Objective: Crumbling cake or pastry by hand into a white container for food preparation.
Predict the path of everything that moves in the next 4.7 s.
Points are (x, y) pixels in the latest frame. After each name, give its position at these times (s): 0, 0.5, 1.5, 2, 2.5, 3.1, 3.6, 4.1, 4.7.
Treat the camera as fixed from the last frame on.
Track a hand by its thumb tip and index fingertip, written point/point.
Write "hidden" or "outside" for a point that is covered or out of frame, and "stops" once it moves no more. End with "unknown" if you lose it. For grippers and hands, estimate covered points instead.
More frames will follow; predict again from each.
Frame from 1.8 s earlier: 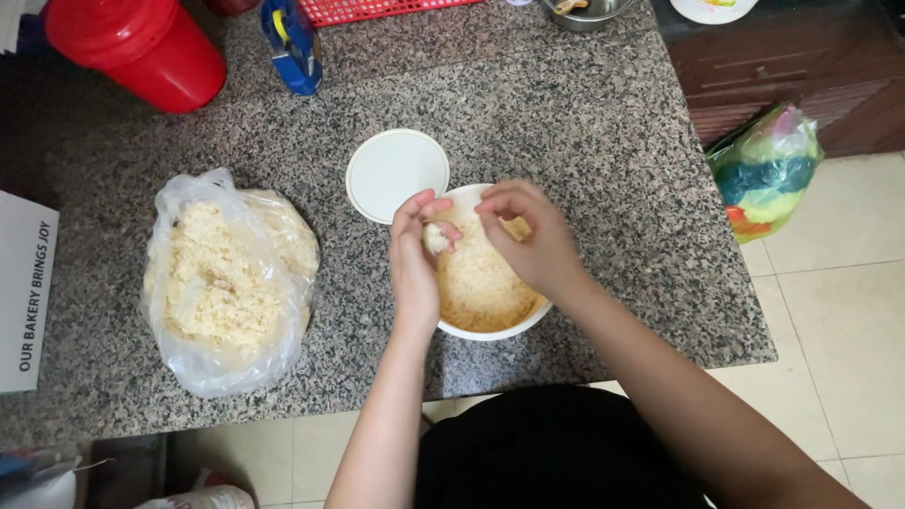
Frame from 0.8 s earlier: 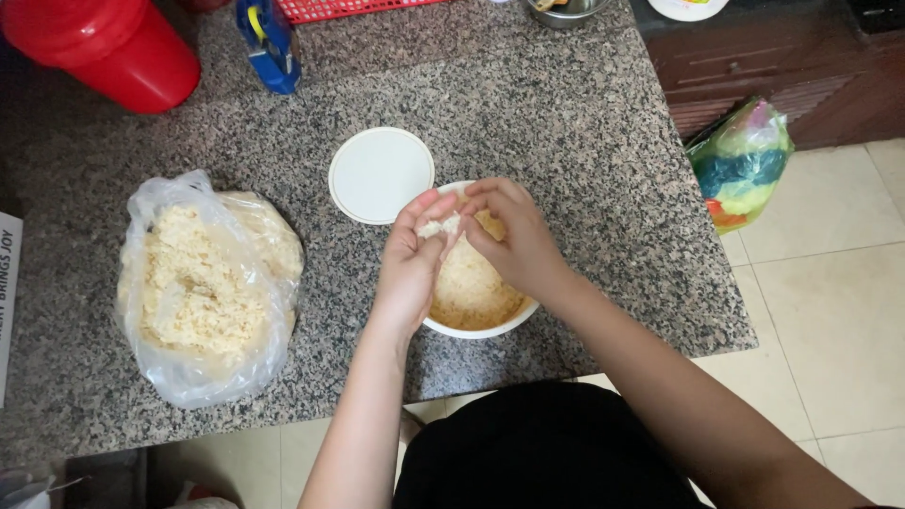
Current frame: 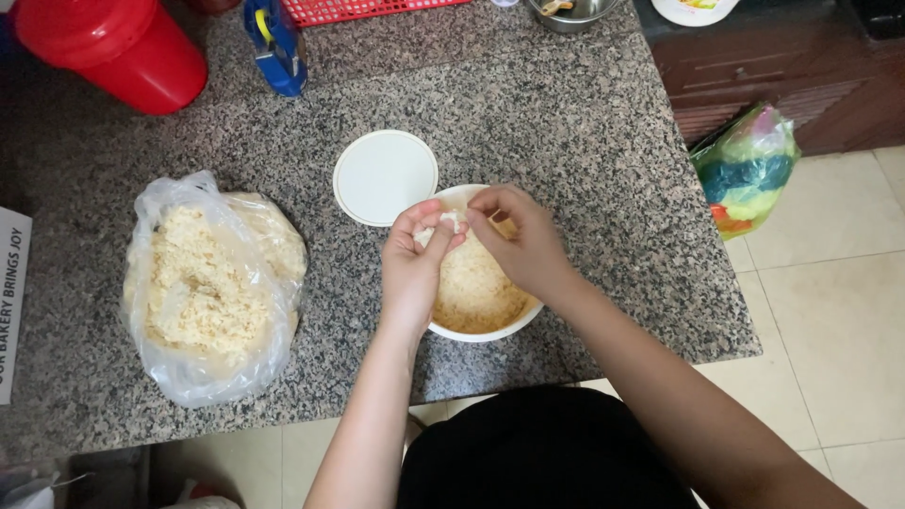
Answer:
small white piece of cake: (438, 228) (432, 232) (425, 241) (432, 243) (420, 238) (429, 241) (432, 244) (431, 243) (437, 247)
left hand: (446, 222)/(436, 204) (447, 222)/(433, 203) (446, 229)/(428, 204) (459, 221)/(455, 216) (431, 214)/(438, 214) (454, 218)/(455, 212) (461, 223)/(457, 220) (459, 231)/(456, 229) (390, 212)/(415, 190)
right hand: (471, 219)/(473, 216) (484, 207)/(484, 205) (475, 212)/(470, 211) (468, 215)/(462, 210) (512, 181)/(497, 181) (466, 224)/(466, 216) (470, 219)/(464, 216) (470, 227)/(469, 223) (471, 219)/(468, 208)

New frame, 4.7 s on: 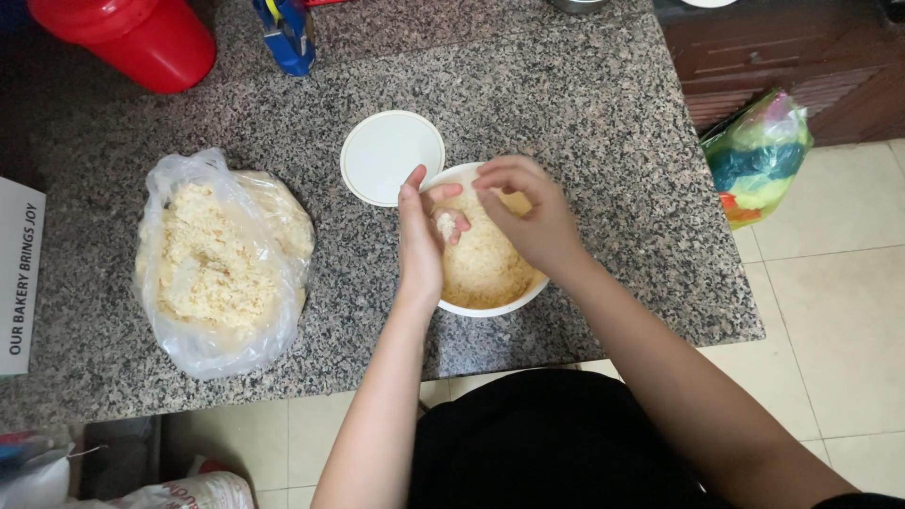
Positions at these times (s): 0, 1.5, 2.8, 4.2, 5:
small white piece of cake: (445, 225) (458, 195) (452, 192) (454, 194) (444, 193)
left hand: (399, 187)/(424, 168) (449, 194)/(449, 179) (453, 202)/(433, 177) (454, 203)/(443, 181) (451, 199)/(436, 178)
right hand: (480, 196)/(477, 185) (476, 187)/(477, 167) (498, 185)/(495, 170) (474, 196)/(479, 195) (492, 178)/(489, 184)

